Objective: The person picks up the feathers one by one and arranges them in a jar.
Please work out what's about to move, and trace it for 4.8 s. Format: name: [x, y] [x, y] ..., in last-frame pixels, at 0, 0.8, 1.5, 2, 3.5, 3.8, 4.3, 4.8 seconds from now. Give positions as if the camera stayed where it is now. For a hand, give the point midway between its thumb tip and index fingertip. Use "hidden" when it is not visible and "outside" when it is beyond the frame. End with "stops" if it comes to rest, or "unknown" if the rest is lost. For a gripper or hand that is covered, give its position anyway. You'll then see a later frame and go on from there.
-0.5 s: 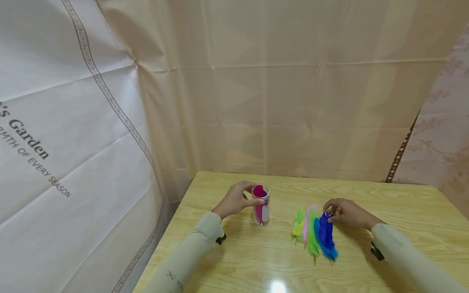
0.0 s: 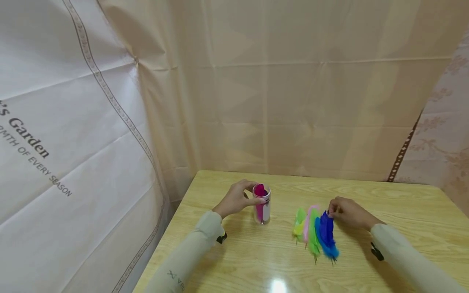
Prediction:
dark blue feather: [327, 227] [326, 224] [331, 227] [328, 223] [318, 205] [316, 202] [313, 196] [309, 190]
right hand: [330, 216] [330, 209] [334, 214] [335, 209] [332, 196] [329, 193] [327, 188] [325, 183]

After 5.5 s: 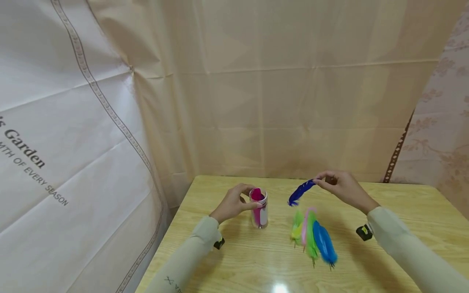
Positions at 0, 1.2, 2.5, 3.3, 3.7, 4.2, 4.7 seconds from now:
dark blue feather: [300, 190] [289, 187] [277, 180] [266, 190] [263, 196] [261, 202] [260, 208]
right hand: [316, 182] [305, 179] [292, 172] [278, 182] [275, 188] [269, 193] [266, 194]

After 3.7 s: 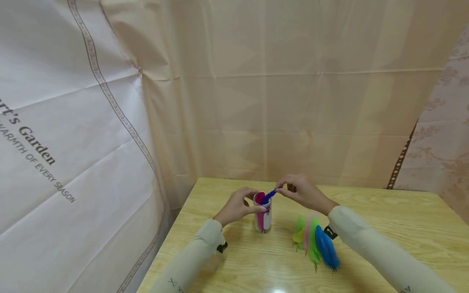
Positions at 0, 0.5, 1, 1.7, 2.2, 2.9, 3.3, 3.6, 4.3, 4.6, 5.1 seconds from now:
dark blue feather: [266, 199] [263, 205] [262, 211] [261, 217] stops
right hand: [278, 191] [272, 196] [269, 198] [281, 198] [303, 206] [318, 223] [318, 229] stops

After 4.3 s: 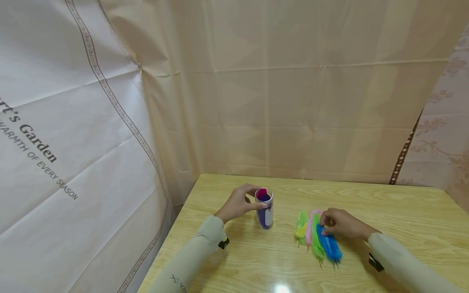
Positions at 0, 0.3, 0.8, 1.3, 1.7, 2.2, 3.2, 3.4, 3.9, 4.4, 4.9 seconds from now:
light blue feather: [328, 243] [329, 243] [331, 243] [329, 241] [330, 236] [330, 232] [320, 221] [320, 220] [321, 213] [317, 207] [313, 204]
right hand: [321, 230] [319, 227] [319, 227] [320, 221] [321, 214] [325, 211] [329, 203] [329, 203] [329, 199] [328, 196] [325, 193]

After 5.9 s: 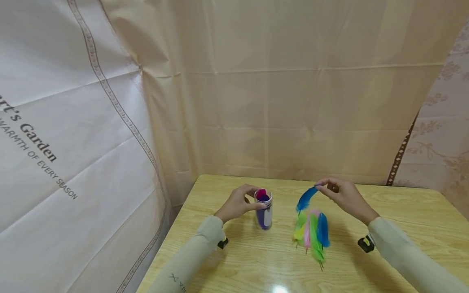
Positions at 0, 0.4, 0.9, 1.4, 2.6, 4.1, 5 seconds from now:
light blue feather: [306, 199] [302, 196] [297, 191] [292, 188] [278, 182] [265, 199] [263, 211]
right hand: [318, 187] [315, 185] [310, 180] [305, 177] [292, 170] [275, 191] [270, 196]

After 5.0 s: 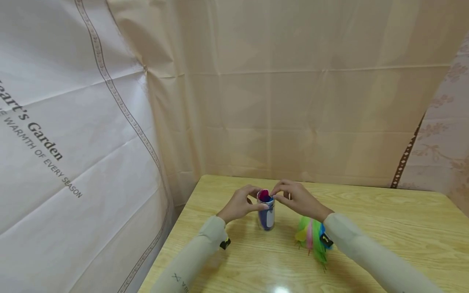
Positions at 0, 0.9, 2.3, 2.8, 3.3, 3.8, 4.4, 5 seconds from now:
right hand: [273, 197] [295, 200] [328, 215] [329, 220] [326, 223] [324, 224] [327, 222] [330, 218]

